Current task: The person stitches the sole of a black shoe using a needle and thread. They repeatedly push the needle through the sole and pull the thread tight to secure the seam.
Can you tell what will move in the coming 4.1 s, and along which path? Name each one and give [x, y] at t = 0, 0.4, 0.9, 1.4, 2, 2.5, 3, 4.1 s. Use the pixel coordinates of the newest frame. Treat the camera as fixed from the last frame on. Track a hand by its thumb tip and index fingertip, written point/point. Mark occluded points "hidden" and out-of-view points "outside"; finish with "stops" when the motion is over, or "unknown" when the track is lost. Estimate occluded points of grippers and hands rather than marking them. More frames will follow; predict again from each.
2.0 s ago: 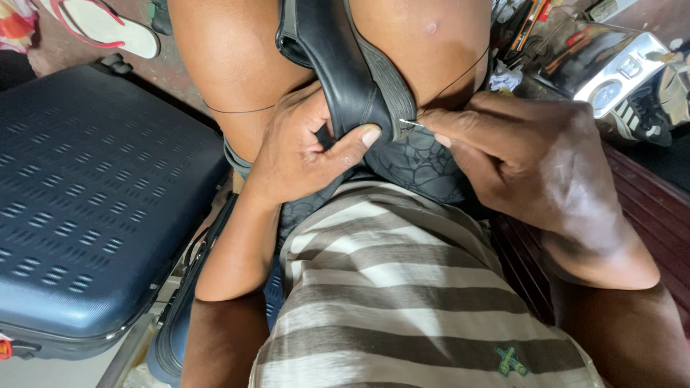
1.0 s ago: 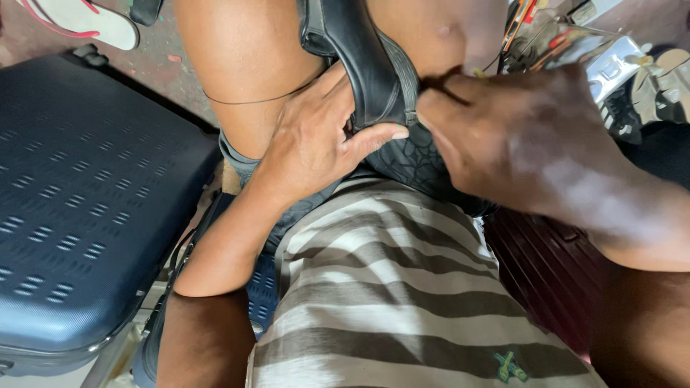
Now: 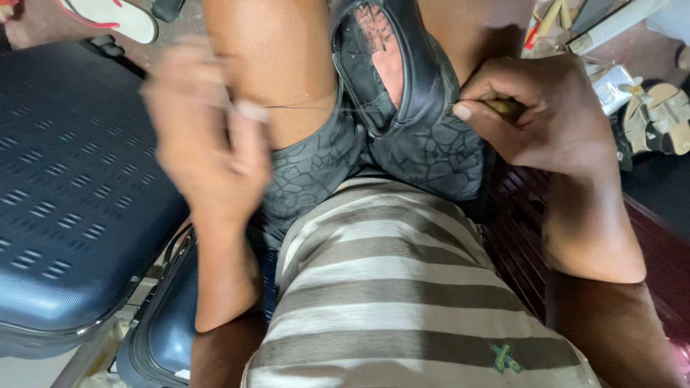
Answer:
black leather shoe: [394, 65] [396, 61] [400, 54] [404, 55] [402, 59] [386, 44] [393, 21] [385, 26]
wooden-handled stitching needle (awl): [496, 107] [504, 106] [447, 113] [461, 108] hidden hidden [504, 149] [448, 152]
thin black thread: [296, 107] [327, 95] [279, 100] [286, 88] [478, 97] [488, 91] [453, 138] [491, 36]
left hand: [255, 107]/[239, 80] [300, 134]/[291, 135] [392, 106]/[407, 85] [396, 106]/[398, 98] [391, 97]/[401, 80] [458, 141]/[454, 118] [411, 122]/[427, 67] [442, 166]/[431, 50]
right hand: [456, 108]/[468, 105] [464, 105]/[473, 104] [453, 117]/[468, 113] [458, 111]/[478, 112] [488, 108]/[563, 105] [479, 132]/[542, 127] [459, 158]/[464, 144] [466, 140]/[463, 117]

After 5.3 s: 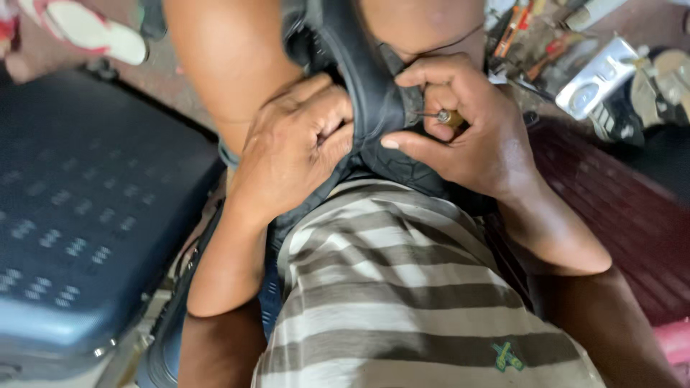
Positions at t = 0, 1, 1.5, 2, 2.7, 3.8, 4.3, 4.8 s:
black leather shoe: [358, 67] [355, 72] [355, 77] [344, 76] [351, 62] [351, 63] [356, 70] [355, 68]
wooden-handled stitching needle (awl): [445, 117] [518, 94] [512, 114] [437, 110] [476, 60] [413, 125] [415, 122] [436, 120]
thin black thread: [447, 45] [473, 51] [242, 119] [465, 62] [420, 66] [454, 55] stops
left hand: [364, 122]/[361, 103] [343, 116]/[308, 130] [348, 131]/[356, 103] [371, 130]/[358, 128] [381, 122]/[369, 107] [380, 131]/[365, 111] [393, 141]/[367, 92] [393, 136]/[370, 97]
right hand: [391, 137]/[409, 76] [462, 106]/[468, 96] [460, 117]/[471, 119] [411, 107]/[427, 131] [469, 80]/[448, 103] [441, 138]/[427, 116] [464, 138]/[433, 115] [416, 122]/[427, 121]

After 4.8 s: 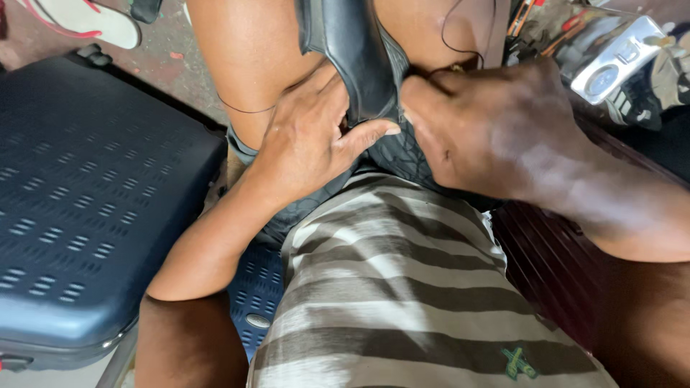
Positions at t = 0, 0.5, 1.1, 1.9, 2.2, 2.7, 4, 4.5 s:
black leather shoe: [356, 56] [358, 70] [365, 68] [356, 61] stops
wooden-handled stitching needle (awl): [441, 111] [461, 109] [476, 108] [420, 108] [419, 109] [414, 111] stops
thin black thread: [455, 45] [266, 114] [305, 109] [472, 34] stops
left hand: [396, 128]/[371, 87] [211, 99]/[209, 108] [258, 137]/[277, 136] [360, 112]/[370, 105] [362, 111]/[373, 102] [368, 111]/[379, 105] [367, 112]/[374, 103] [361, 110]/[372, 104]
right hand: [420, 113]/[432, 112] [424, 110]/[436, 109] [434, 108]/[445, 108] [429, 108]/[438, 107] [428, 119]/[442, 112] [421, 118]/[440, 108] [456, 96]/[475, 89] [416, 107]/[437, 105]

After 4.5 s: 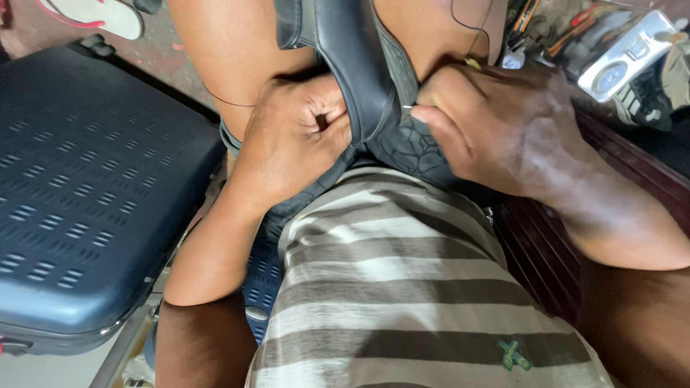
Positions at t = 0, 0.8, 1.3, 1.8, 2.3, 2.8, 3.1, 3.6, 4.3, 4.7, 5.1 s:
black leather shoe: [351, 63] [350, 62] [334, 47] [331, 34] [324, 41] [322, 33] [314, 29] [327, 59] [359, 53] [351, 57] [353, 63]
wooden-handled stitching needle (awl): [409, 107] [454, 94] [497, 109] [452, 115] [522, 135] [482, 132] [460, 130] [426, 128] [451, 101] [496, 122] [458, 114]
thin black thread: [469, 27] [458, 41] [428, 64] [419, 73] [428, 143] [455, 64] [435, 70] [469, 56] [233, 86] [445, 71] [243, 90]
left hand: [358, 110]/[369, 103] [356, 104]/[360, 101] [396, 140]/[377, 119] [358, 123]/[351, 99] [402, 144]/[412, 66] [405, 157]/[380, 36] [407, 156]/[370, 39] [300, 114]/[285, 119] [358, 107]/[349, 95] [365, 108]/[360, 96] [344, 109]/[315, 126]
right hand: [413, 107]/[435, 104] [433, 119]/[493, 84] [462, 124]/[536, 112] [403, 133]/[431, 109] [467, 132]/[468, 138] [500, 70]/[500, 51] [484, 97]/[479, 67] [372, 164]/[395, 89] [385, 124]/[409, 59] [435, 157]/[460, 39] [416, 139]/[442, 108]

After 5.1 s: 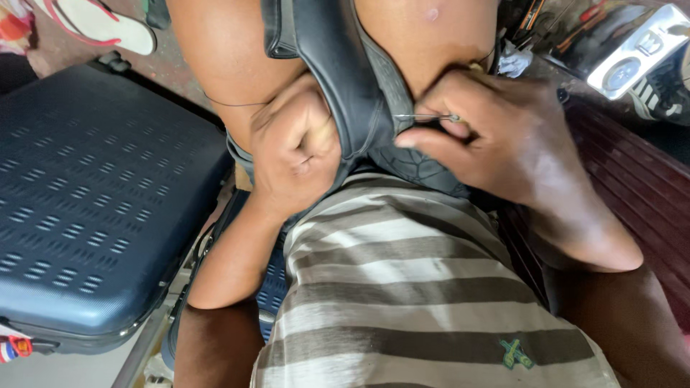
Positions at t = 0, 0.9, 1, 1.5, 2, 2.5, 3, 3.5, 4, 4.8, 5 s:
black leather shoe: [343, 73] [346, 73] [340, 70] [331, 67] [330, 66] [333, 66] [324, 67] [345, 81] [343, 79] [339, 71] [337, 65]
wooden-handled stitching needle (awl): [447, 117] [453, 84] [447, 74] [412, 119] [398, 121] [395, 109] [381, 107] [451, 107] [451, 106] [403, 104] [439, 96]
thin black thread: [237, 105] [491, 21] [487, 21] [419, 44] [419, 44] [419, 44] [419, 44] [419, 44] [292, 122] [430, 33] [438, 31]
left hand: [336, 117]/[308, 135] [365, 130]/[358, 106] [377, 127]/[359, 107] [365, 125]/[349, 113] [367, 131]/[351, 117] [372, 133]/[356, 126] [357, 134]/[343, 120] [278, 151]/[262, 136] [281, 127]/[301, 125] [343, 116]/[357, 104] [340, 118]/[349, 105]
right hand: [408, 143]/[432, 112] [426, 97]/[438, 121] [440, 86]/[435, 112] [451, 119]/[439, 113] [435, 130]/[413, 112] [439, 125]/[414, 110] [395, 113]/[413, 106] [416, 112]/[430, 110] [410, 112]/[422, 107] [408, 110]/[440, 108] [435, 119]/[485, 93]

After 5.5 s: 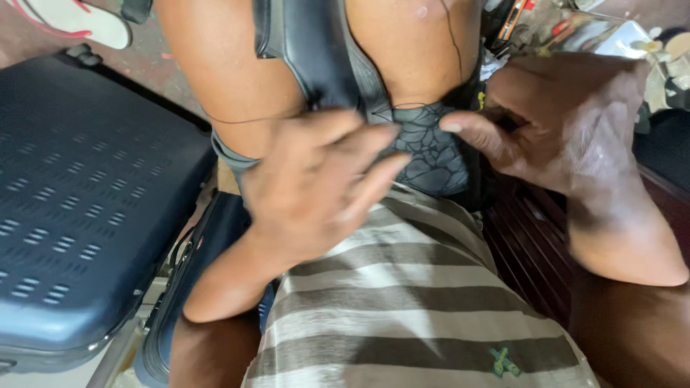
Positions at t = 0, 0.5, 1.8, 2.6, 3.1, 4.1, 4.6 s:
black leather shoe: [323, 56] [307, 45] [323, 54] [335, 70] [341, 70] [339, 79] [331, 64]
wooden-handled stitching needle (awl): [487, 112] [433, 153] hidden [426, 115] [483, 132] [441, 111] [467, 104]
thin black thread: [415, 108] [435, 28] [460, 58] [247, 114] [428, 84] [484, 64] [227, 115]
left hand: [384, 152]/[368, 130] [341, 136]/[339, 88] [343, 139]/[329, 92] [223, 126]/[205, 113] [345, 113]/[337, 110] [354, 136]/[361, 130] [370, 128]/[345, 112]
right hand: [452, 125]/[523, 116] [387, 172]/[400, 131] [430, 132]/[425, 92] [368, 143]/[384, 79] [422, 159]/[450, 49] [406, 121]/[427, 131] [458, 81]/[454, 92]

